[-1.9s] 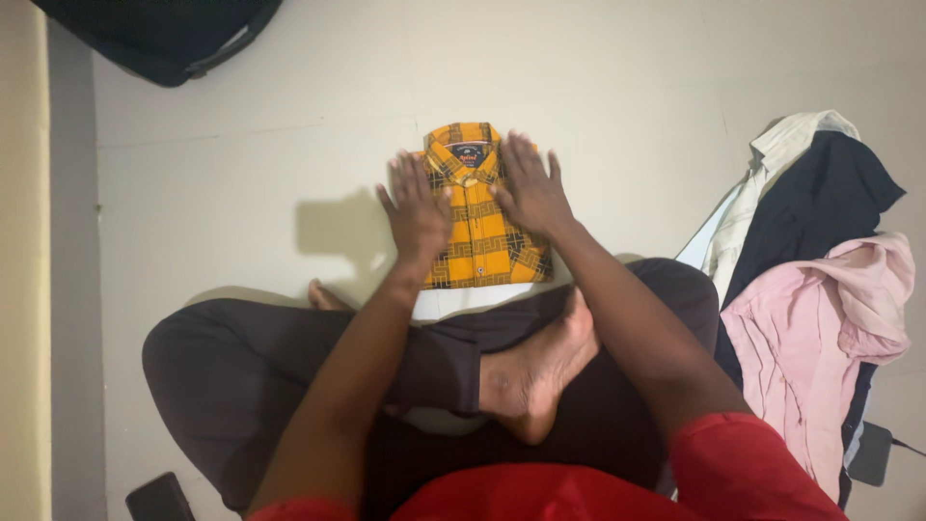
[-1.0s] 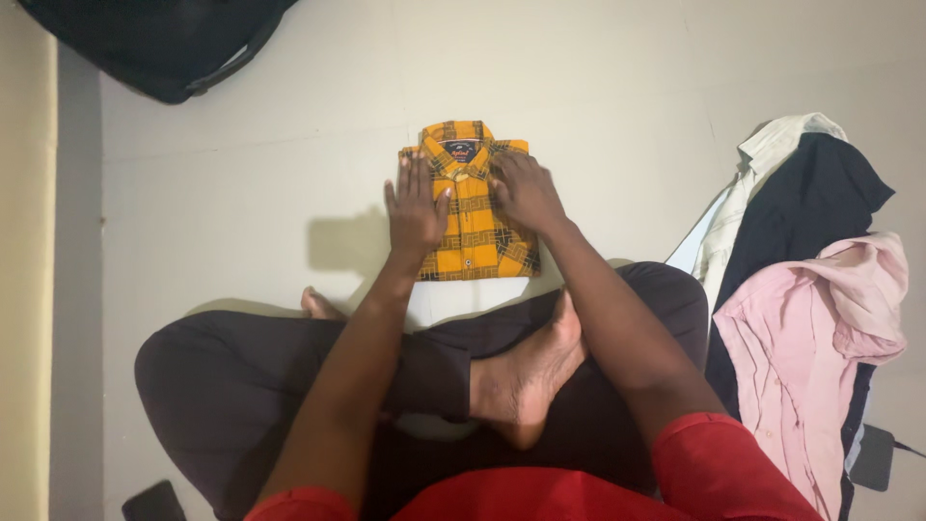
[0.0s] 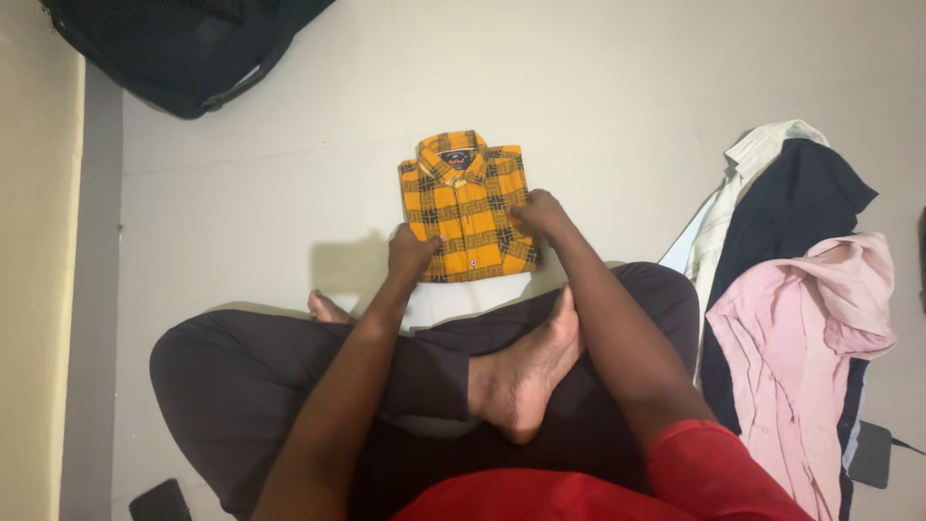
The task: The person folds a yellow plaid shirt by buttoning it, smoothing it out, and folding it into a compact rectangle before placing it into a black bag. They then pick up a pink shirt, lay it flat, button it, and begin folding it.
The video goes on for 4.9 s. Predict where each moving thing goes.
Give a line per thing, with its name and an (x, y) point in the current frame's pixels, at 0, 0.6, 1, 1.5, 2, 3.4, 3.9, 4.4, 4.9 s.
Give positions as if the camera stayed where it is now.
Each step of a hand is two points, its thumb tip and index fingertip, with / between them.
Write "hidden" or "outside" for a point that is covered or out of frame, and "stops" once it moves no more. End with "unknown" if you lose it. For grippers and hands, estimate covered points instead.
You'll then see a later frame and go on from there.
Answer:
yellow plaid shirt: (467, 211) (474, 180) (474, 177) (478, 179) (489, 185) (369, 137) (378, 140) (418, 122) (371, 144)
black bag: (181, 41) (181, 41) (181, 41) (208, 46) (233, 50) (291, 170) (306, 165) (329, 159) (333, 163)
left hand: (441, 235)/(423, 230) (460, 223)/(458, 207) (504, 256)/(508, 248) unknown
right hand: (510, 210)/(521, 208) (518, 192)/(501, 172) (476, 202)/(492, 189) (488, 208)/(500, 190) (496, 200)/(505, 189) (386, 139)/(395, 120) (363, 111)/(369, 84) (364, 163)/(361, 146) (450, 196)/(476, 157)

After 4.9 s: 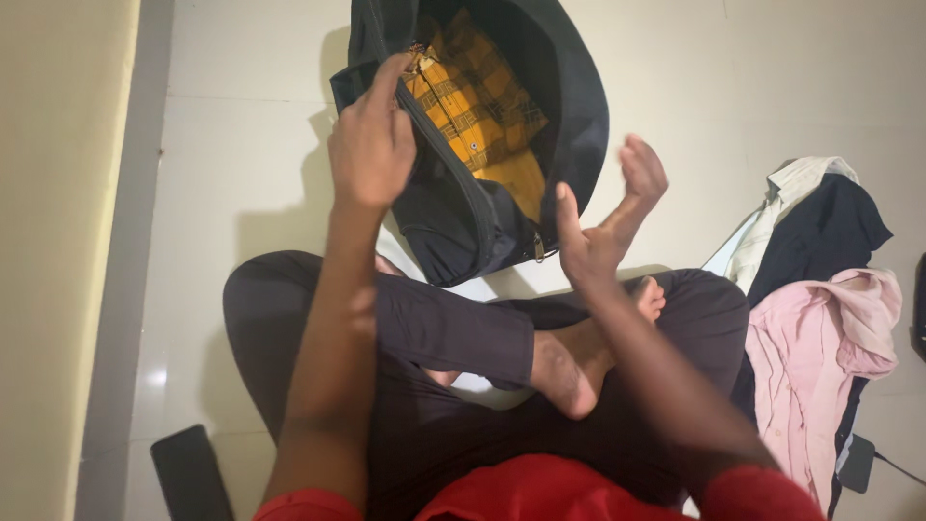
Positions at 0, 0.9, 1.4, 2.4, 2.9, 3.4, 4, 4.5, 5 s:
black bag: (475, 130) (458, 141) (344, 69) outside stops
pink shirt: (813, 362) (813, 362) (813, 362) (813, 362) (813, 362) (829, 375) outside outside (570, 155)
left hand: (395, 111)/(401, 53) (415, 96)/(397, 59) (327, 52)/(302, 17) (421, 80)/(415, 52) (484, 253)/(458, 196) (488, 251)/(462, 198) (527, 228)/(519, 205) outside/(889, 500) (495, 116)/(462, 81)
right hand: (554, 183)/(596, 146) (583, 182)/(576, 162) (582, 184)/(576, 171) (558, 201)/(548, 199) (652, 184)/(656, 168) (879, 347)/outside outside outside unknown

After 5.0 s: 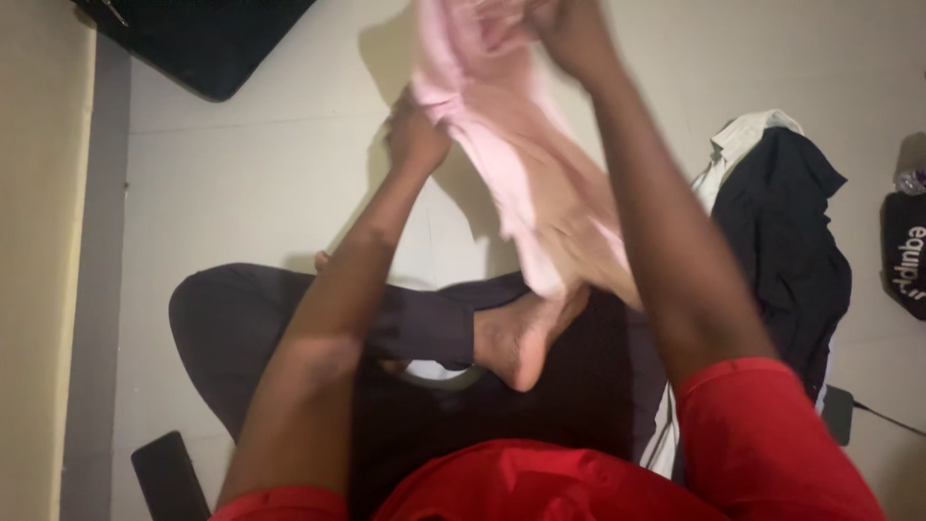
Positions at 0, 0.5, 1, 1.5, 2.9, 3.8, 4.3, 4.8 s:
pink shirt: (514, 145) (430, 96) (434, 109) (443, 116) (444, 100) (427, 124) (433, 122) (424, 123)
left hand: (450, 118)/(416, 89) (451, 195)/(442, 155) (425, 171)/(430, 158) (347, 151)/(355, 140) (424, 165)/(413, 154) (374, 153)/(353, 141) (470, 183)/(463, 185) (426, 175)/(418, 182)

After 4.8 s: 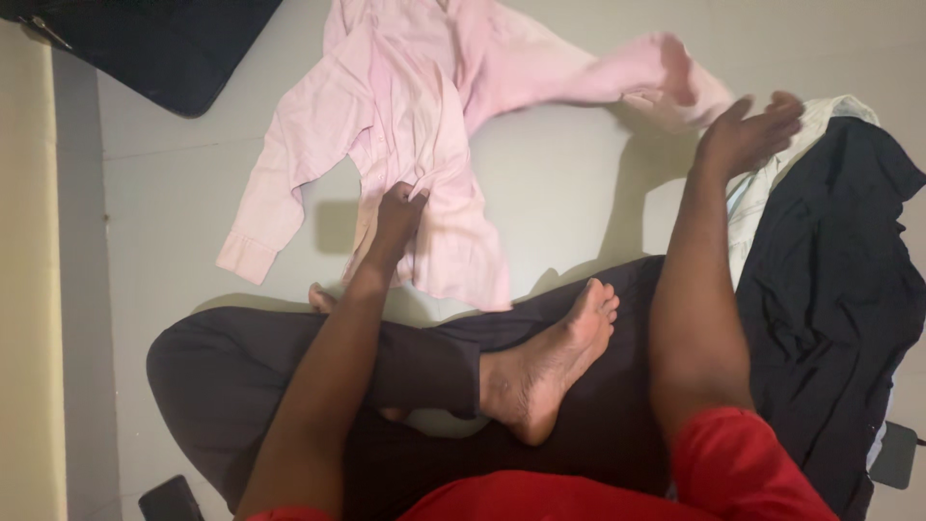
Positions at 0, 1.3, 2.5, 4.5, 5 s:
pink shirt: (420, 133) (432, 133) (444, 132) (489, 144) (488, 158)
left hand: (425, 192)/(418, 198) (388, 182)/(388, 188) (429, 223)/(408, 206) unknown
right hand: (727, 101)/(752, 91) (548, 143)/(557, 127) (527, 168)/(522, 171) (535, 185)/(552, 173) (598, 105)/(621, 81)

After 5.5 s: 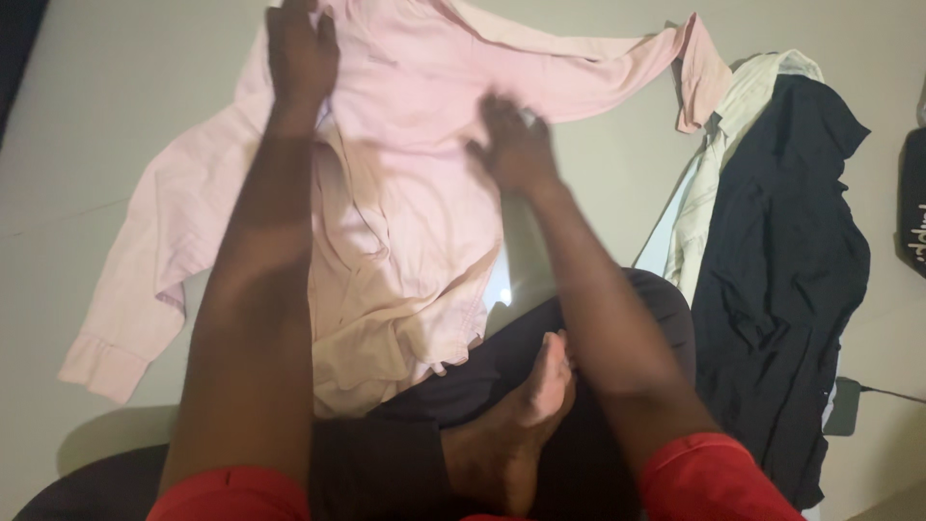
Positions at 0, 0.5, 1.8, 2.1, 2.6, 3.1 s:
pink shirt: (391, 181) (395, 183) (400, 183) (414, 206) (416, 204) (428, 222)
left hand: (329, 17)/(315, 0) (333, 57)/(302, 16) (285, 276)/(247, 273) (329, 326)/(287, 312) (320, 335)/(306, 324) (436, 338)/(438, 320)
right hand: (473, 138)/(495, 94) (463, 150)/(490, 101) (578, 190)/(594, 180) (482, 272)/(491, 257) (470, 281)/(472, 267) (500, 272)/(486, 265)

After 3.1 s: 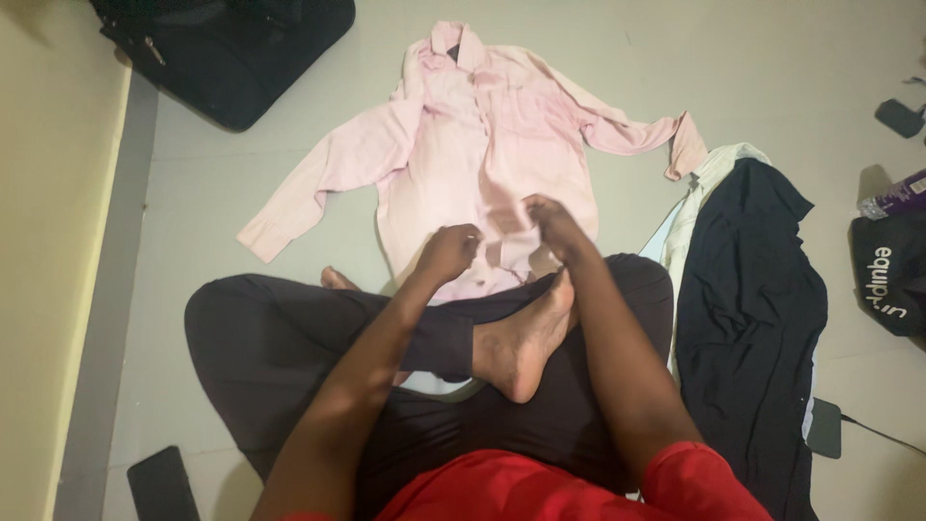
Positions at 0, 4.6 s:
pink shirt: (485, 162) (478, 134)
left hand: (474, 240)/(478, 233) (455, 98)/(453, 78)
right hand: (527, 216)/(518, 211) (494, 168)/(502, 164)

